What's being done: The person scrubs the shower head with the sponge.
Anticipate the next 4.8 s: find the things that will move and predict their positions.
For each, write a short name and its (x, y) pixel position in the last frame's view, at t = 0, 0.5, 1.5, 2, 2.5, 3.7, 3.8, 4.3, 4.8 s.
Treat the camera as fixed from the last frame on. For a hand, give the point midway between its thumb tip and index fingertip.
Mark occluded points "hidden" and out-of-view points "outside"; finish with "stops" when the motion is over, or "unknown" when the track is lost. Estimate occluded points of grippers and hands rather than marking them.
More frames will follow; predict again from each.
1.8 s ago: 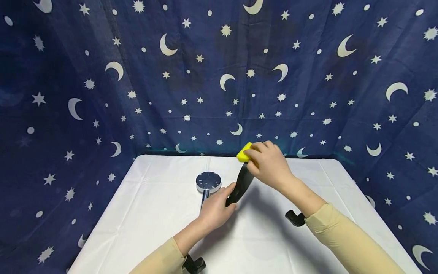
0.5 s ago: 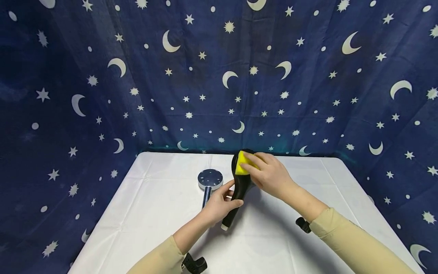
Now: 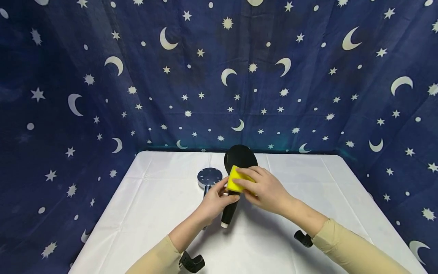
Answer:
black shower head: (237, 166) (241, 188) (244, 185) (245, 184) (232, 181) (237, 180) (235, 177) stops
yellow sponge: (237, 180) (240, 157) (244, 152) (270, 152) (243, 172) (257, 153) (252, 159) (260, 151) (250, 161)
right hand: (242, 183) (245, 159) (247, 152) (272, 146) (246, 173) (259, 159) (254, 166) (260, 159) (254, 168)

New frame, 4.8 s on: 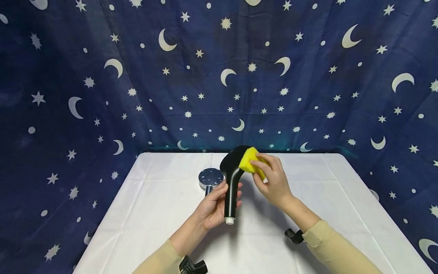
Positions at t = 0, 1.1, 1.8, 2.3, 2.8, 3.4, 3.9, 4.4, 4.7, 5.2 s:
black shower head: (233, 178) (236, 189) (243, 187) (241, 186) (235, 189) (236, 193) (240, 200) (240, 202) (241, 199) (239, 196)
yellow sponge: (250, 161) (241, 174) (268, 155) (267, 155) (280, 155) (264, 176) (241, 172) (238, 174) (249, 164) (250, 164)
left hand: (232, 182) (238, 187) (240, 193) (241, 196) (241, 199) (240, 198) (243, 201) (243, 201) (242, 199) (240, 198)
right hand: (254, 168) (246, 177) (271, 150) (272, 148) (285, 151) (265, 178) (245, 176) (241, 178) (248, 171) (251, 171)

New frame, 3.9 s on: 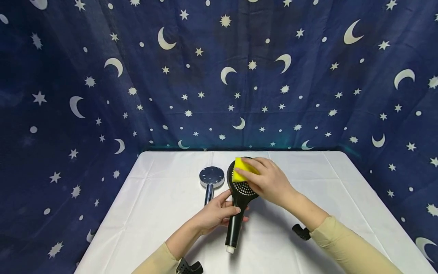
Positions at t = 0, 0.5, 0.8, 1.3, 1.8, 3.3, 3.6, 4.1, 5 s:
black shower head: (240, 198) (241, 200) (241, 197) (240, 195) (236, 192) (236, 190) (238, 195) (239, 194) (232, 185)
yellow sponge: (242, 170) (238, 172) (249, 162) (251, 163) (246, 175) (250, 179) (241, 179) (236, 169) (255, 173)
left hand: (243, 199) (244, 200) (243, 198) (240, 196) (237, 192) (238, 190) (239, 191) (241, 195) (235, 187)
right hand: (245, 175) (241, 176) (248, 169) (252, 169) (248, 181) (252, 187) (242, 187) (239, 175) (258, 174)

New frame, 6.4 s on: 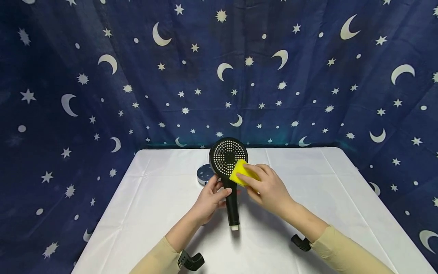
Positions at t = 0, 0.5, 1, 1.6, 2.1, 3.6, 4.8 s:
black shower head: (228, 178) (225, 177) (225, 181) (228, 183) (221, 170) (220, 169) (215, 181)
yellow sponge: (242, 174) (234, 205) (240, 184) (238, 202) (233, 206) (228, 183) (227, 211)
left hand: (231, 180) (222, 174) (222, 179) (218, 171) (212, 160) (216, 164) (207, 162)
right hand: (244, 181) (237, 210) (241, 194) (242, 206) (240, 210) (235, 189) (234, 215)

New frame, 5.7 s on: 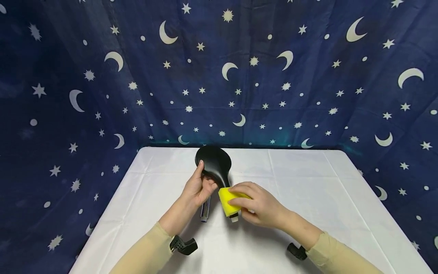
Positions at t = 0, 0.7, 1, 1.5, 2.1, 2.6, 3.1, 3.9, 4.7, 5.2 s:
black shower head: (220, 176) (220, 178) (223, 176) (219, 173) (222, 183) (224, 185) (233, 191) (232, 190) (233, 188) (234, 181)
yellow sponge: (231, 201) (227, 214) (229, 191) (230, 192) (230, 175) (233, 173) (238, 154) (231, 167) (242, 167) (239, 207)
left hand: (207, 161) (209, 164) (212, 167) (207, 164) (213, 168) (213, 167) (222, 169) (222, 167) stops
right hand: (238, 204) (234, 215) (235, 195) (236, 199) (236, 180) (238, 176) (241, 158) (234, 173) (245, 178) (244, 214)

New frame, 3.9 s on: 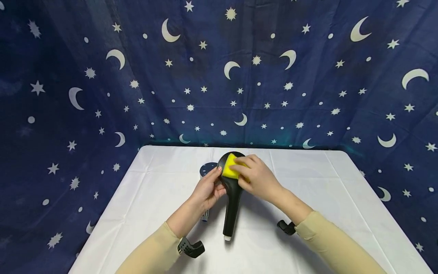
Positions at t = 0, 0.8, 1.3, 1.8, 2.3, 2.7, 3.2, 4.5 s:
black shower head: (233, 190) (235, 188) (235, 180) (238, 185) (234, 178) (236, 179) (253, 188) hidden
yellow sponge: (233, 167) (244, 166) (241, 206) (246, 171) (244, 197) (254, 229) (300, 195) hidden
left hand: (223, 167) (225, 166) (222, 165) (226, 168) (222, 165) (223, 164) (242, 171) unknown
right hand: (236, 173) (247, 177) (246, 214) (251, 179) (251, 205) (262, 234) (301, 194) unknown

